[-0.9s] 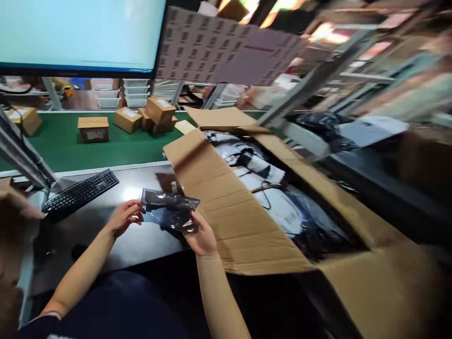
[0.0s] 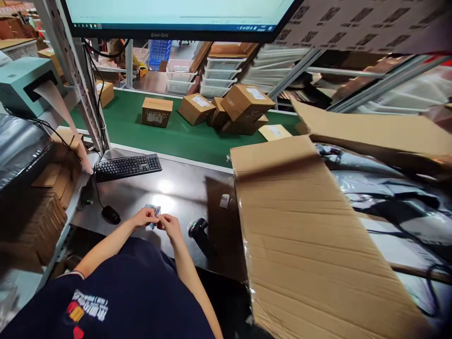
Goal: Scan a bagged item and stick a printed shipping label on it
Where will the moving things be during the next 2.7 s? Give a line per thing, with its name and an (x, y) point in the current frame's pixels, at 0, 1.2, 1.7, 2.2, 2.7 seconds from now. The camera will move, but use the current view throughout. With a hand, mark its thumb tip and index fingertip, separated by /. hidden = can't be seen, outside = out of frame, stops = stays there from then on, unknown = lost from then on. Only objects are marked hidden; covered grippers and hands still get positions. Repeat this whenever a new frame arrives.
item in shiny anti-static bag: (153, 216) (155, 212) (161, 218) (158, 215) (147, 193)
left hand: (162, 221)/(151, 219) (145, 221)/(150, 196) (148, 216)/(155, 212) (141, 209)/(145, 205) (144, 202)/(144, 185)
right hand: (157, 214)/(157, 221) (158, 211)/(157, 212) (159, 214)/(158, 211) (173, 216)/(170, 216) (193, 222)/(192, 220)

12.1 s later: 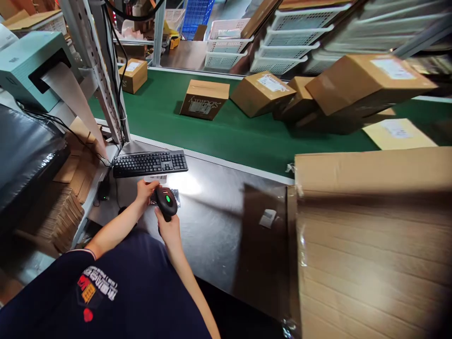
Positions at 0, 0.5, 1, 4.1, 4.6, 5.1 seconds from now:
white barcode label strip: (155, 179) (155, 180) (148, 188) (146, 125) (164, 159) (151, 174)
black handheld barcode scanner: hidden hidden (194, 210) hidden (213, 218) (213, 218)
left hand: (161, 182)/(157, 181) (160, 182)/(156, 182) (151, 189)/(148, 189) (149, 131)/(149, 130) (160, 158)/(164, 160) (151, 172)/(148, 175)

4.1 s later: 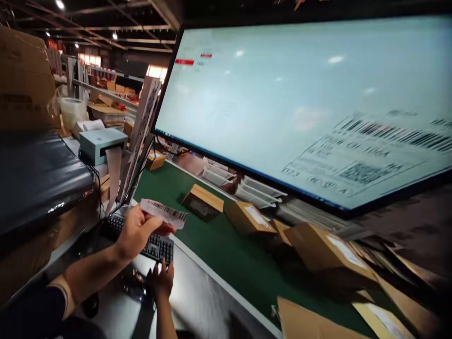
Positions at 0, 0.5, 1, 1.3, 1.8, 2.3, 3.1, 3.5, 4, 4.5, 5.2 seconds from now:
white barcode label strip: (164, 213) (162, 240) (141, 246) (147, 239) (154, 228) (152, 228) (154, 231) (154, 230) (155, 232) (153, 230) (151, 232)
left hand: (166, 219)/(163, 215) (161, 238)/(161, 240) (143, 245)/(137, 246) (149, 237)/(143, 237) (156, 226)/(152, 227) (154, 227)/(150, 227) (155, 228)/(151, 229) (155, 228)/(152, 228) (156, 230)/(152, 230) (155, 228)/(151, 228) (155, 234)/(149, 230)

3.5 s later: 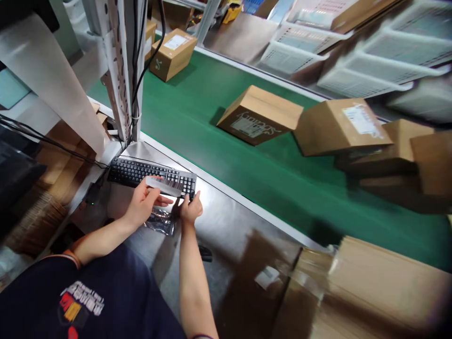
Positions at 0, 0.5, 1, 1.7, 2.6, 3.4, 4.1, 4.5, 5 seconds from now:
right hand: (186, 196)/(197, 192) (181, 196)/(186, 191) (182, 188)/(188, 184) (179, 200)/(183, 196) (184, 196)/(191, 191) (183, 194)/(188, 190) (179, 201)/(189, 195) (176, 194)/(179, 188) (184, 196)/(187, 193)

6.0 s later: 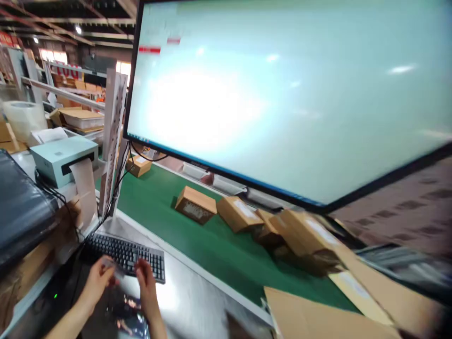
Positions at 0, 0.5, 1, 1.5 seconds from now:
item in shiny anti-static bag: (129, 315) (138, 321) (135, 317) outside
white barcode label strip: (113, 268) outside outside outside
left hand: (118, 265)/(114, 265) outside/(140, 306) (129, 334)/(144, 297) outside

